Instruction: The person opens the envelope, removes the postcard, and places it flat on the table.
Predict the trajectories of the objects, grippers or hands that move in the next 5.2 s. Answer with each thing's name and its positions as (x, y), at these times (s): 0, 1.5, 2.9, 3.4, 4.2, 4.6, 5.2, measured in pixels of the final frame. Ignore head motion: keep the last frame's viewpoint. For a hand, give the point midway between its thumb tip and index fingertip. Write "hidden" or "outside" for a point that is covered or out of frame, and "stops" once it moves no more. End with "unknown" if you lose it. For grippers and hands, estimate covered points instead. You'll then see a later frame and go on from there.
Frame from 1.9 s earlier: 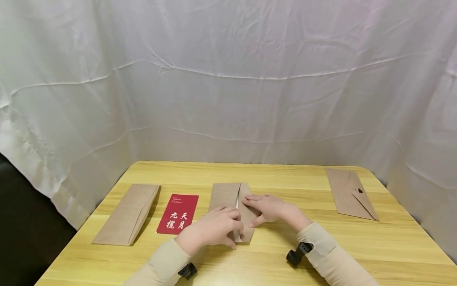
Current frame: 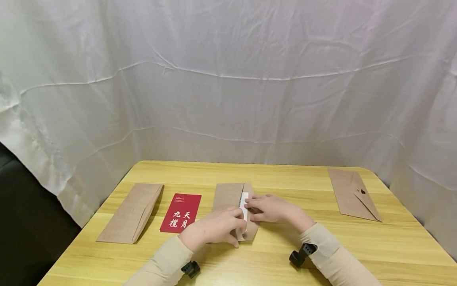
white postcard with dark text: (244, 209) (251, 211) (255, 211) (261, 209) (273, 208) (277, 208) (280, 210)
right hand: (249, 210) (253, 199) (259, 197) (265, 196) (276, 196) (279, 195) (281, 198)

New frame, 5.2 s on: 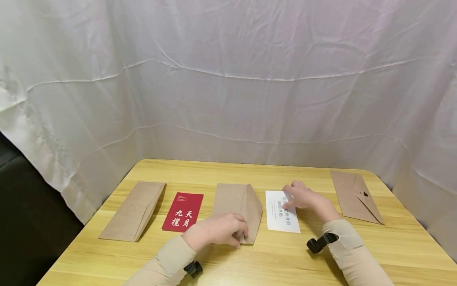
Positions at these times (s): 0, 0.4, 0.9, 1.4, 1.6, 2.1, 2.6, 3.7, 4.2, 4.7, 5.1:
brown kraft envelope: (356, 196) (356, 196) (356, 196) (356, 196) (356, 196) (356, 196) (356, 196) (353, 196) (337, 198) (329, 200) (326, 201)
left hand: (244, 243) (244, 243) (248, 242) (259, 232) (265, 231) (286, 223) (311, 214) (334, 215) (332, 225) (332, 235) (331, 239)
right hand: (283, 199) (282, 202) (283, 202) (297, 200) (308, 201) (339, 206) (359, 206) (362, 218) (348, 223) (341, 226) (341, 229)

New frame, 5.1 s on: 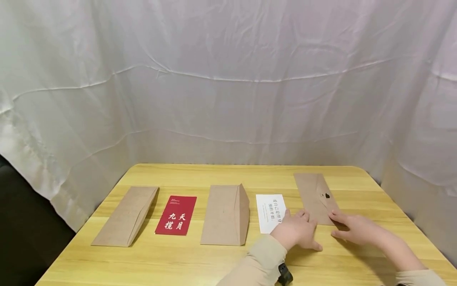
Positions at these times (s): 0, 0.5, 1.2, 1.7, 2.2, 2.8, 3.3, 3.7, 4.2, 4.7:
brown kraft envelope: (316, 198) (314, 205) (313, 212) (311, 211) (311, 211) (312, 212) (312, 212) (313, 213) (314, 213) (317, 213)
left hand: (322, 235) (320, 244) (315, 255) stops
right hand: (331, 225) (329, 234) (327, 240) (318, 225) (315, 215) (316, 214) (318, 214) (322, 210) (333, 204) (340, 206)

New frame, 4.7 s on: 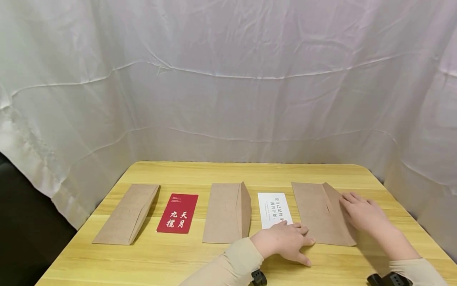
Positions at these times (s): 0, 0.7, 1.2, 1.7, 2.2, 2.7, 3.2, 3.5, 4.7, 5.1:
right hand: (342, 205) (339, 212) stops

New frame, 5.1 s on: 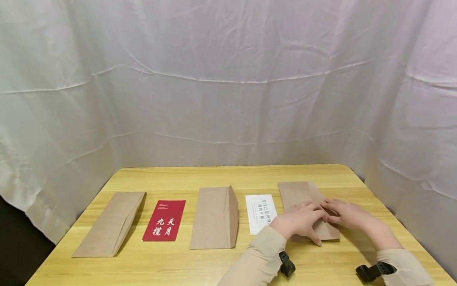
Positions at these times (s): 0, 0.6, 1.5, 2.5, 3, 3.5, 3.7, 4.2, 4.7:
red postcard with white characters: hidden hidden (314, 200) (324, 210) (327, 211) stops
right hand: (322, 211) (319, 210) (319, 208) (325, 211) (328, 211) (329, 211) (327, 208) (318, 198) (320, 197)

